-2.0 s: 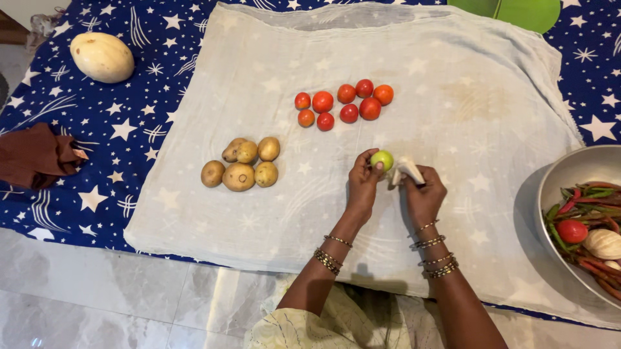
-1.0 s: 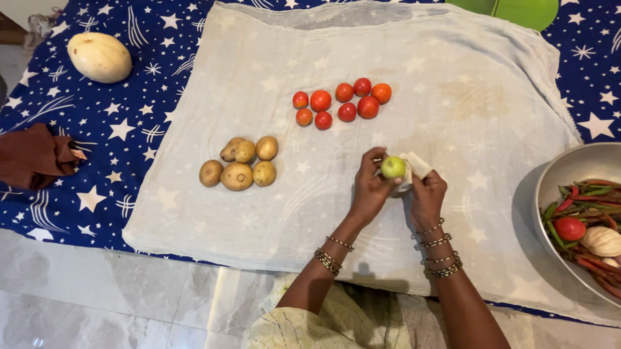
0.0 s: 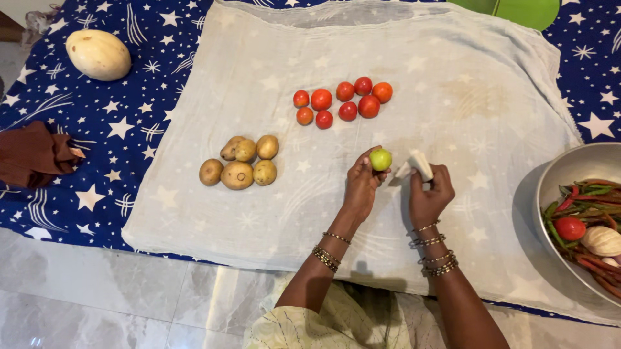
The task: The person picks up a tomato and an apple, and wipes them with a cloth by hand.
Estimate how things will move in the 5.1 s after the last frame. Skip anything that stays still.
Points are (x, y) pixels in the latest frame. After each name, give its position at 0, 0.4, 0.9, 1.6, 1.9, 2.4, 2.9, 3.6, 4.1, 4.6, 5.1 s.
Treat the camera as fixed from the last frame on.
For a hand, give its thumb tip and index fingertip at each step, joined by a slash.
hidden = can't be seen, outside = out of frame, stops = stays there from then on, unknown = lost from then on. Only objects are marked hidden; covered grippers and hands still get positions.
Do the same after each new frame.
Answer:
small white wiping cloth: (414, 166) (407, 168) (397, 172) (413, 168) (413, 167) (413, 166) (417, 165) (398, 175) (405, 172) (409, 167) (400, 171)
left hand: (367, 156)/(380, 149) (374, 157)/(387, 152) (369, 158)/(387, 156) (382, 164)/(387, 151) (374, 162)/(387, 161) (370, 158)/(386, 152) (374, 157)/(386, 155) (376, 159)/(382, 162) (377, 161)/(387, 152) (386, 165)/(390, 153) (385, 163)/(388, 153)
right hand: (416, 170)/(420, 169) (407, 173)/(410, 167) (399, 178)/(401, 171) (410, 170)/(413, 166) (411, 170)/(413, 166) (411, 170)/(415, 166) (414, 168)/(418, 165) (400, 180)/(402, 174) (408, 176)/(411, 170) (407, 171)/(409, 165) (405, 180)/(406, 172)

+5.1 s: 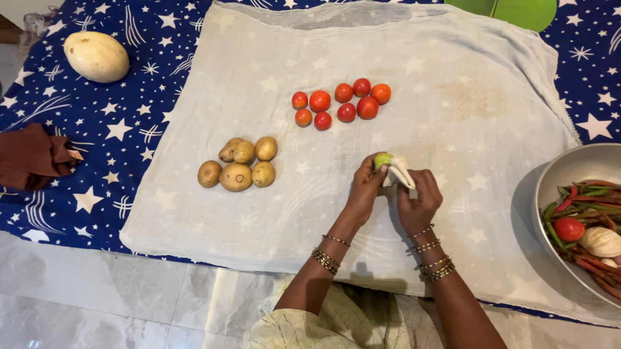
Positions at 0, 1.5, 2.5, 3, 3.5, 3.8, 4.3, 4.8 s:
small green round fruit: (383, 162) (380, 166) (377, 168) (379, 173) (369, 168) stops
left hand: (383, 163)/(387, 154) (366, 157)/(384, 159) (392, 169)/(384, 159) (400, 178)/(391, 164) (386, 163)/(378, 160) (386, 163)/(379, 161) (384, 172)/(384, 161) (385, 165)/(387, 164)
right hand: (404, 180)/(405, 173) (405, 178)/(409, 169) (414, 168)/(406, 167) (405, 172)/(390, 169) (387, 177)/(388, 159) (411, 166)/(409, 156) (421, 168)/(420, 154) (410, 174)/(414, 163)

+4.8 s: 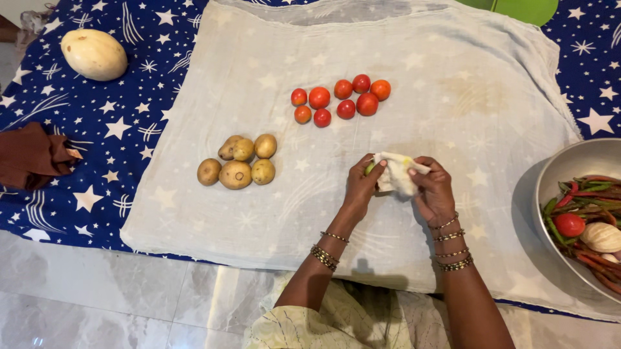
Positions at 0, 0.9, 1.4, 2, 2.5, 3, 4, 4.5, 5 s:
small green round fruit: (371, 169) (381, 163) (383, 161) (388, 167) (382, 161) (384, 165) (388, 166) (404, 167) (389, 169)
small white wiping cloth: (398, 173) (413, 169) (403, 173) (407, 172) (403, 172) (414, 167) (410, 168) (426, 169) (397, 174)
left hand: (385, 163)/(388, 161) (387, 169)/(382, 150) (392, 169)/(383, 149) (393, 177)/(388, 156) (383, 167)/(381, 148) (376, 156)/(384, 165) (379, 157)/(389, 168) (407, 178)/(407, 157) (384, 178)/(395, 158)
right hand: (411, 172)/(415, 161) (415, 167)/(417, 158) (397, 173)/(401, 163) (401, 173)/(404, 162) (397, 170)/(402, 163) (407, 165)/(413, 161) (403, 168)/(406, 161) (417, 167)/(419, 162) (405, 183)/(403, 165)

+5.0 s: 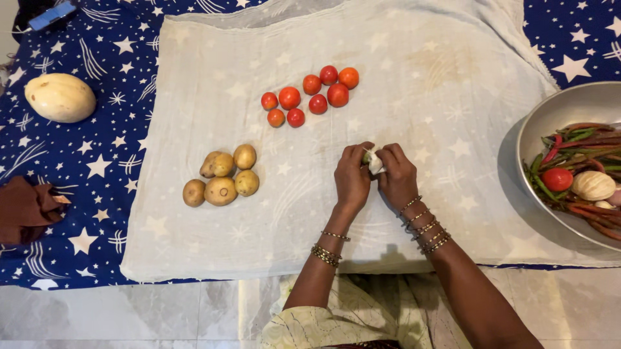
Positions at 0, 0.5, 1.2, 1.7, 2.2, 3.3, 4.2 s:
small white wiping cloth: (375, 161) (391, 155) (392, 151) (393, 149) (389, 152) (386, 155) (384, 155)
left hand: (364, 167)/(370, 145) (376, 166)/(360, 150) (375, 170)/(363, 148) (374, 170)/(363, 147) (377, 174)/(371, 150) (379, 171)/(371, 151) (374, 172)/(367, 151)
right hand: (384, 168)/(378, 152) (394, 154)/(398, 153) (405, 155)/(399, 143) (397, 150)/(396, 144) (393, 155)/(391, 148) (392, 160)/(390, 155) (393, 154)/(386, 147)

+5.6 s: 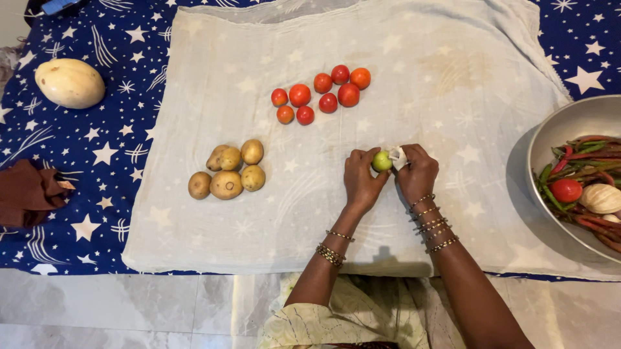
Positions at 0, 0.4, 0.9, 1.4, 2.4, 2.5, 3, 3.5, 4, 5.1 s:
small green round fruit: (382, 160) (382, 152) (384, 152) (385, 162) (384, 160) (383, 161) (377, 156) (380, 159) (367, 152) (367, 165)
small white wiping cloth: (398, 157) (408, 151) (408, 150) (404, 152) (408, 148) (412, 146) (395, 158) (409, 149) (417, 142) (394, 151)
left hand: (388, 173)/(379, 149) (390, 164)/(376, 142) (390, 167)/(381, 143) (389, 174)/(385, 152) (385, 174)/(381, 151) (386, 172)/(379, 150) (381, 170)/(374, 145) (380, 175)/(377, 148) (371, 159)/(365, 140) (388, 159)/(366, 146)
right hand: (402, 157)/(398, 150) (402, 154)/(404, 148) (399, 156)/(401, 150) (401, 156)/(401, 150) (401, 153)/(404, 146) (408, 150)/(410, 144) (395, 157)/(394, 151) (404, 153)/(406, 145) (412, 150)/(412, 139) (397, 152)/(399, 140)

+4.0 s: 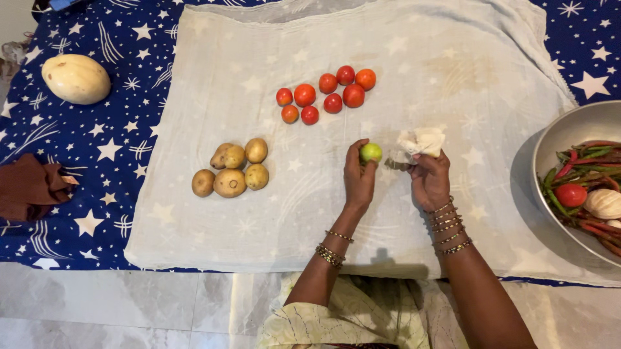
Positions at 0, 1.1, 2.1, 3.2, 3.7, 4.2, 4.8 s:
small green round fruit: (371, 153) (370, 166) (348, 161) (363, 165) (371, 148) (378, 155) (365, 153)
small white wiping cloth: (421, 143) (398, 152) (383, 164) (386, 164) (394, 159) (391, 162) (386, 157)
left hand: (374, 160)/(369, 141) (392, 160)/(370, 147) (363, 147)/(360, 146) (362, 149)/(365, 141) (377, 158)/(369, 136) (385, 166)/(376, 146) (371, 153)/(365, 145)
right hand: (416, 151)/(416, 141) (401, 153)/(403, 141) (389, 163)/(393, 143) (397, 168)/(393, 159) (402, 157)/(399, 149) (402, 160)/(395, 152) (382, 172)/(383, 147)

